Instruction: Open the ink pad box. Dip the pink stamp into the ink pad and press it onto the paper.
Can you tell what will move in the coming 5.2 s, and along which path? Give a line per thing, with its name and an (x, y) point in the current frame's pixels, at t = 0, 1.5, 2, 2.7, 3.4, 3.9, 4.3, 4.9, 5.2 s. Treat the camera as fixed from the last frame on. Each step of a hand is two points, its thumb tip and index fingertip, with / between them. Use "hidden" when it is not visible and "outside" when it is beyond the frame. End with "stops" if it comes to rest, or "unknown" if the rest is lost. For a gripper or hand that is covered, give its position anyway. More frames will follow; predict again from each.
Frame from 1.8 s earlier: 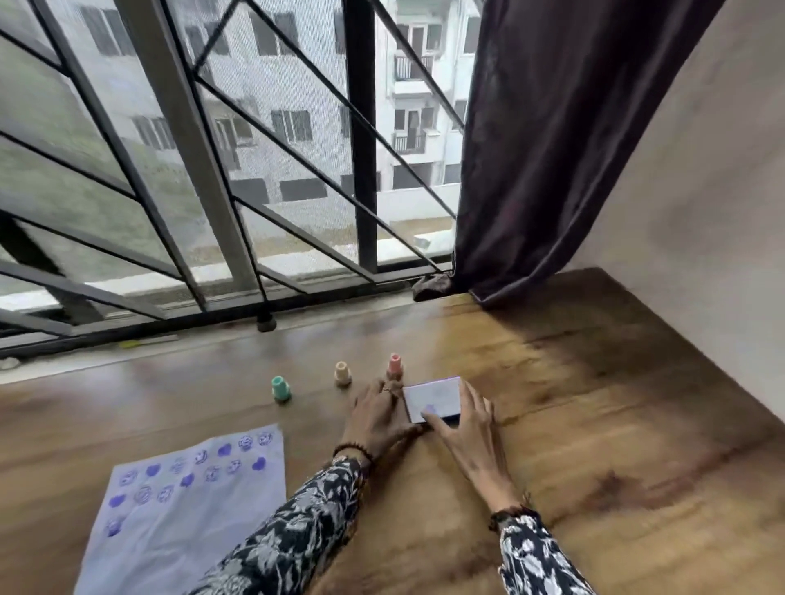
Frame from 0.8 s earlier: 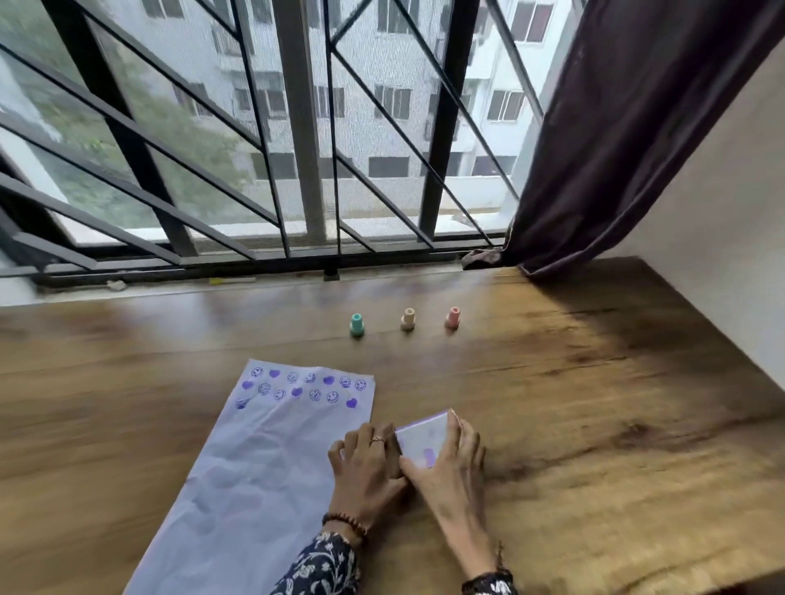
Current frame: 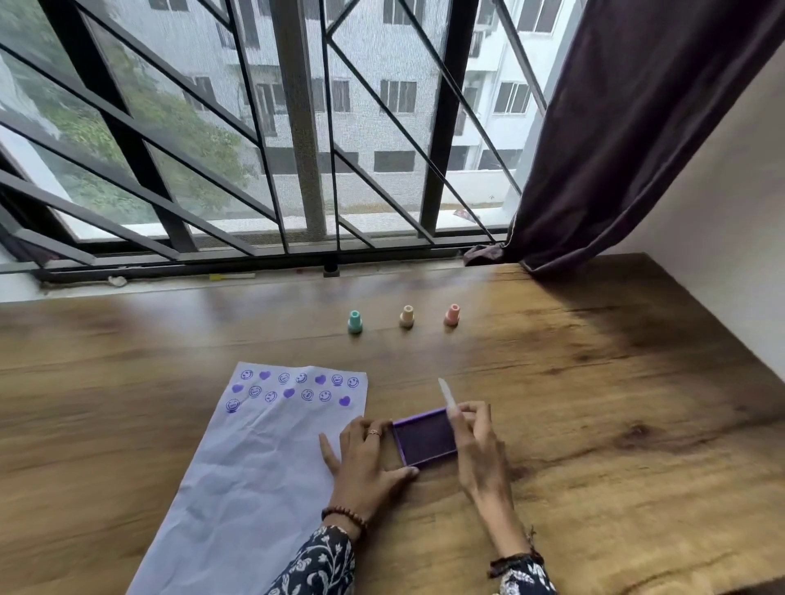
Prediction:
white ink pad lid: (449, 397) (488, 414) stops
pink stamp: (451, 315) (452, 316) (465, 332) (444, 429) (435, 442) (430, 440) (429, 440) (354, 410) (325, 406)
stamped white paper sheet: (261, 485) (261, 485) (261, 485) (261, 485) (261, 485) (261, 485) (261, 485) (285, 472) (298, 477)
pink stamp cap: hidden hidden (458, 337) (392, 433) (380, 415) (381, 419) (381, 420) (278, 433) (281, 451)
left hand: (420, 464)/(391, 418) (452, 319)/(448, 314) (474, 348)/(466, 334) (395, 449)/(392, 430) (390, 418)/(387, 420) (387, 424)/(387, 420) (388, 424)/(388, 419) (281, 443)/(287, 422) (282, 456)/(282, 428)
right hand: (452, 404)/(452, 411) (451, 320)/(452, 309) (469, 329)/(464, 317) (454, 431)/(445, 427) (433, 432)/(434, 439) (428, 424)/(427, 429) (432, 428)/(437, 434) (351, 405)/(342, 419) (329, 401)/(316, 411)

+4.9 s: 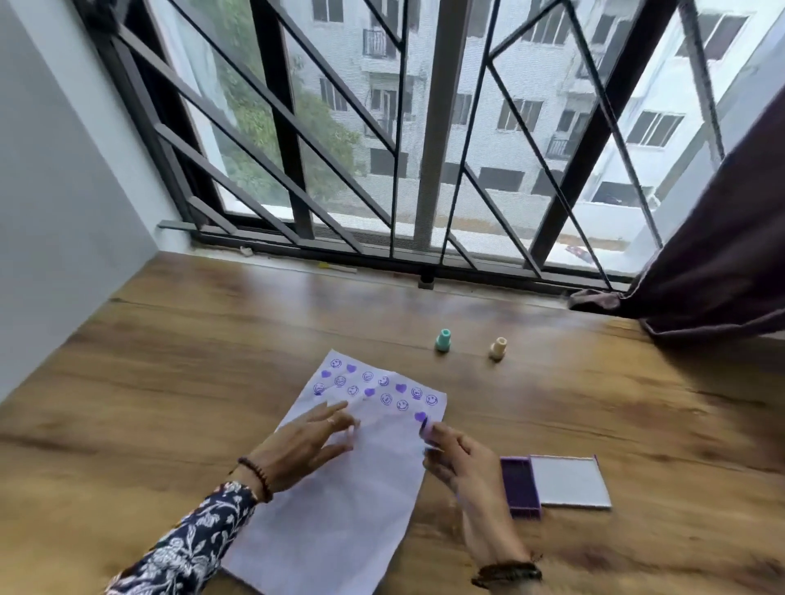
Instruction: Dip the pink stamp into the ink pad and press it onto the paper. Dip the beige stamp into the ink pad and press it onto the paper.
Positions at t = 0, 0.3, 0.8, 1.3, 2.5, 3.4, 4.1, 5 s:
pink stamp: (430, 432) (402, 418) (371, 412) (316, 410) (324, 385) (386, 433) (502, 420) (555, 353)
stamped white paper sheet: (346, 466) (356, 475) (367, 470) (344, 453) stops
pink stamp cap: (352, 429) (349, 446) (310, 408) (284, 395) (282, 395) (373, 432) (489, 423) hidden
left hand: (353, 441)/(362, 421) (349, 451)/(354, 424) (315, 412)/(318, 390) (290, 397)/(300, 371) (289, 398)/(299, 374) (373, 449)/(380, 427) (496, 443)/(492, 415) (557, 356)/(541, 355)
right hand: (429, 426)/(418, 437) (407, 414)/(394, 420) (373, 413)/(361, 413) (312, 408)/(313, 408) (320, 379)/(324, 386) (385, 445)/(388, 417) (522, 413)/(504, 405) (554, 354)/(557, 347)

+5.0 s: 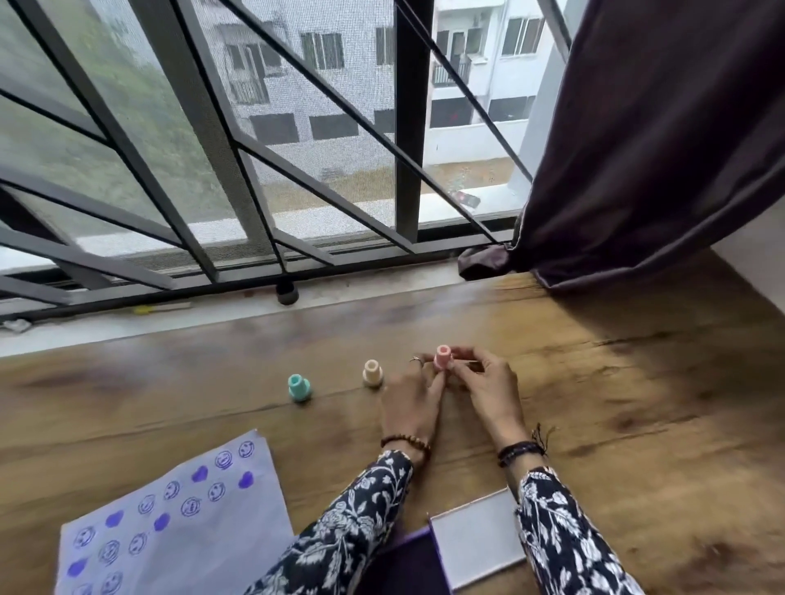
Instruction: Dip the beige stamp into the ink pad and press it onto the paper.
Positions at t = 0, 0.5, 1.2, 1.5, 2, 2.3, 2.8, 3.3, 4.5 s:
beige stamp: (372, 373) (372, 373) (380, 431) (377, 584) outside outside outside outside (113, 590)
beige stamp cap: hidden hidden (366, 432) (355, 582) outside outside (337, 592) (339, 582) outside
left hand: (446, 362)/(430, 360) (373, 405)/(372, 409) (367, 444)/(365, 424) outside/(363, 562) outside outside outside/(341, 588) (345, 586)/(340, 577) outside
right hand: (441, 360)/(442, 352) (410, 406)/(411, 401) (377, 444)/(371, 426) (380, 590)/(366, 561) outside outside outside (395, 572)/(390, 561) outside/(122, 589)

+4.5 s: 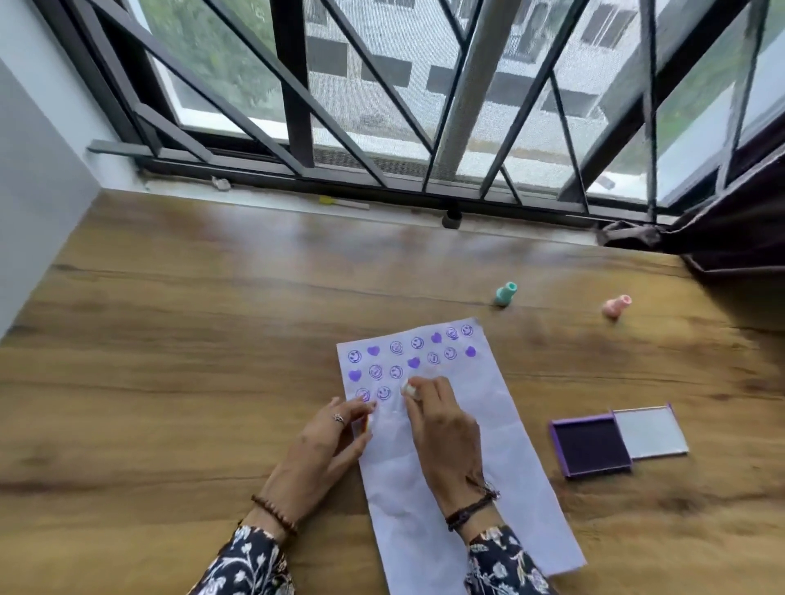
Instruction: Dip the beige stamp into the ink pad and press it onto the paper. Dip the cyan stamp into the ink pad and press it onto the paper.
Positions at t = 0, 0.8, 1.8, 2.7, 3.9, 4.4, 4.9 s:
beige stamp: (411, 391) (436, 400) (543, 413) (573, 296) stops
cyan stamp: (505, 293) (505, 293) (505, 293) (505, 293) (570, 347) (638, 441) (608, 458)
beige stamp cap: (369, 421) (357, 408) (520, 411) hidden hidden hidden hidden
cyan stamp cap: hidden hidden hidden hidden (556, 347) (594, 424) (560, 440)
left hand: (369, 431)/(375, 407) (362, 419)/(359, 400) (519, 418)/(524, 407) (573, 293)/(564, 289) (567, 361)/(564, 340) (601, 444)/(600, 389) (569, 453)/(558, 390)
right hand: (403, 402)/(407, 394) (435, 400)/(429, 394) (556, 420)/(550, 401) (573, 296)/(574, 292) (573, 355)/(568, 338) (639, 434)/(637, 436) (588, 474)/(604, 466)

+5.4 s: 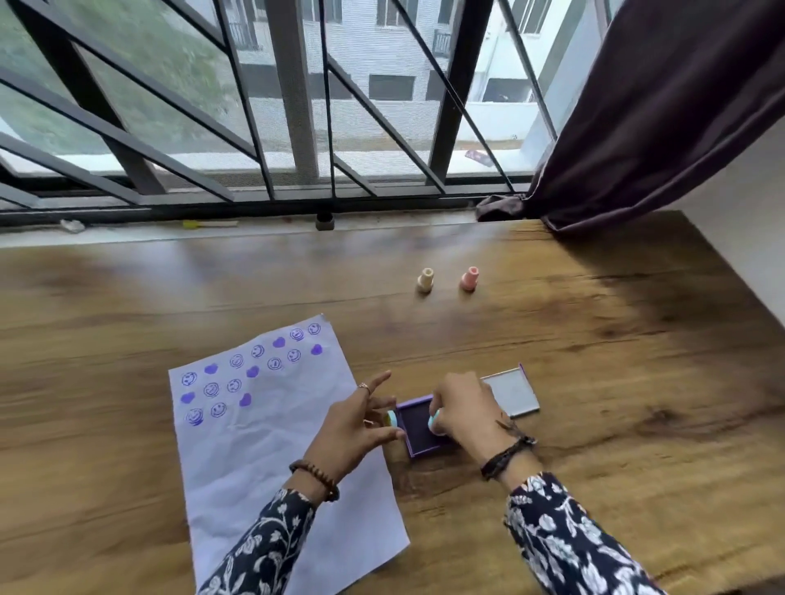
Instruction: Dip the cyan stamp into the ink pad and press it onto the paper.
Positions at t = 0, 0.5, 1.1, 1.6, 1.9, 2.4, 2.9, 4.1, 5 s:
cyan stamp: (437, 422) (286, 378) (256, 387) (267, 379) (251, 398) (296, 439) (440, 425) (271, 333) (312, 401)
cyan stamp cap: (392, 420) (219, 424) (216, 426) (209, 425) (200, 438) (281, 440) (399, 449) (250, 444) (243, 441)
left hand: (403, 430)/(391, 367) (234, 430)/(232, 406) (223, 436)/(225, 416) (220, 436)/(217, 414) (207, 450)/(197, 413) (288, 456)/(269, 415) (404, 465)/(393, 395) (258, 459)/(250, 398) (251, 458)/(242, 436)
right hand: (445, 415)/(438, 407) (276, 376)/(284, 366) (258, 379)/(256, 371) (270, 383)/(265, 371) (258, 404)/(249, 384) (304, 448)/(297, 426) (436, 420)/(430, 404) (273, 326)/(265, 318) (322, 409)/(310, 391)

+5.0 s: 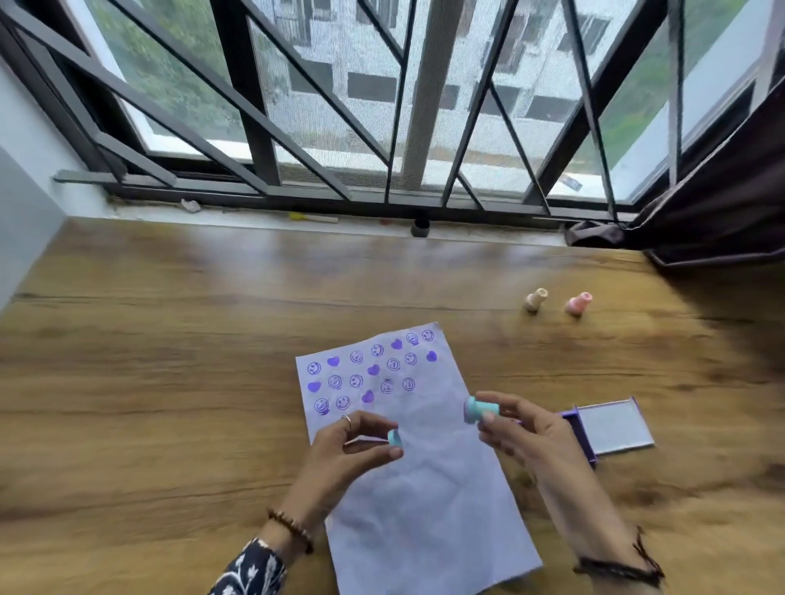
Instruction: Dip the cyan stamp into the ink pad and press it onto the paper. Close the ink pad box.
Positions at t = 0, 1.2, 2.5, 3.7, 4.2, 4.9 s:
white ink pad lid: (614, 426) (614, 426) (614, 426) (702, 441) (638, 441) (565, 459)
cyan stamp: (480, 410) (565, 406) (480, 297) stops
cyan stamp cap: (394, 438) (553, 416) hidden hidden hidden hidden
left hand: (399, 455)/(396, 433) (566, 431)/(553, 404) (548, 418)/(531, 380) (678, 470)/(654, 402) (548, 480)/(519, 388) (541, 472)/(512, 411)
right hand: (481, 418)/(474, 400) (598, 416)/(584, 389) (599, 383)/(609, 375) outside/(676, 415) (621, 452)/(633, 426) (530, 475)/(590, 433)

